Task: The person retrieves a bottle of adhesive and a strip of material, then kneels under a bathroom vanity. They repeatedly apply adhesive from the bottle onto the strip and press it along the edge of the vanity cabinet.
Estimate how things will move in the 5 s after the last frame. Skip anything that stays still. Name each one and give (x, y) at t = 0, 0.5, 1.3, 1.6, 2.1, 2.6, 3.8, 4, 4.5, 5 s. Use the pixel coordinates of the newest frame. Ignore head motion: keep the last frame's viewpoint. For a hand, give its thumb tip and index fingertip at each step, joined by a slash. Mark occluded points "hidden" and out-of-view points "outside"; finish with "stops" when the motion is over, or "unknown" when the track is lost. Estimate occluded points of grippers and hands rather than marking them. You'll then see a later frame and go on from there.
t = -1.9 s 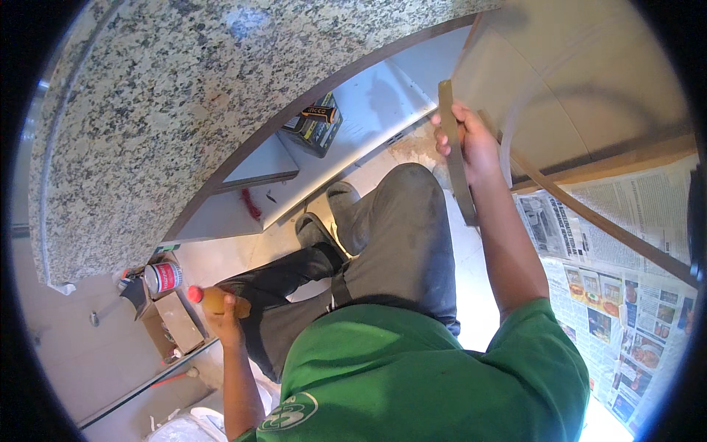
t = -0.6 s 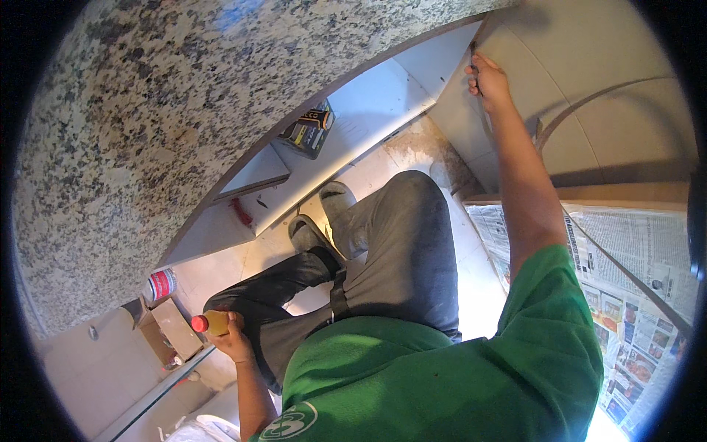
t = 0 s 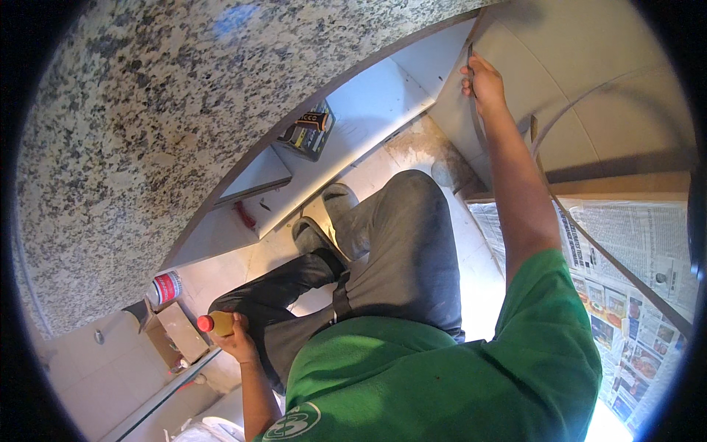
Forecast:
short brown edge banding strip: (472, 93) (462, 97) (458, 103) (456, 108) (452, 104) (444, 116) (448, 114) (453, 108) (444, 115) (465, 105)
right hand: (470, 60)/(470, 52) (463, 64)/(461, 57) (457, 58)/(458, 53) (459, 70)/(459, 64) (455, 64)/(459, 58) (451, 74)/(455, 68) (453, 74)/(453, 69) (460, 72)/(459, 67) (450, 72)/(450, 66) (463, 68)/(453, 71)

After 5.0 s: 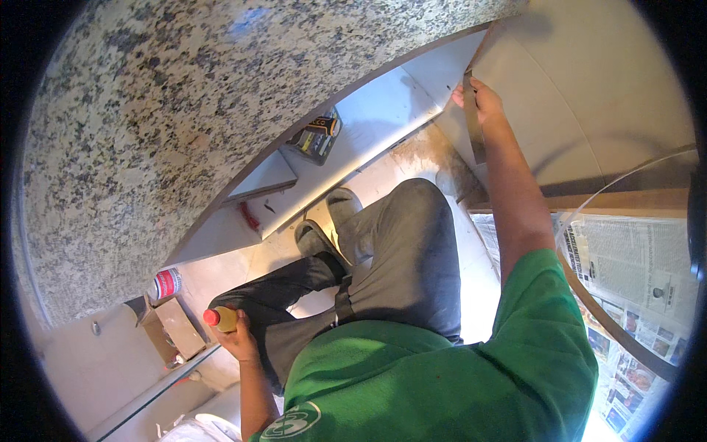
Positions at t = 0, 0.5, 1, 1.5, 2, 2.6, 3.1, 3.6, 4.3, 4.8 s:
short brown edge banding strip: (472, 115) (489, 105) (497, 102) (502, 96) (501, 104) (454, 104) (455, 96) (455, 91) (448, 101) (439, 118)
right hand: (471, 78)/(461, 81) (478, 77)/(471, 79) (479, 75)/(472, 76) (481, 62)/(474, 66) (485, 69)/(478, 70) (458, 66)/(458, 65) (470, 54)/(478, 47) (459, 52)/(476, 41) (444, 84)/(457, 75) (448, 86)/(448, 80)

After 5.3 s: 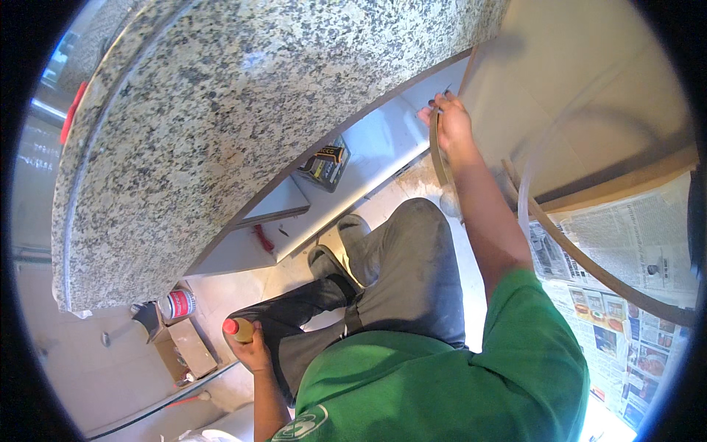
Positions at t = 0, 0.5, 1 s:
amber adhesive bottle with red cap: (240, 329) (237, 326) (265, 295)
short brown edge banding strip: (434, 138) (408, 260) (394, 311)
left hand: (256, 325)/(240, 322) (256, 322)/(239, 318) (282, 307)/(258, 283)
right hand: (437, 97)/(438, 92) (391, 218)/(376, 210) (366, 272)/(348, 259)

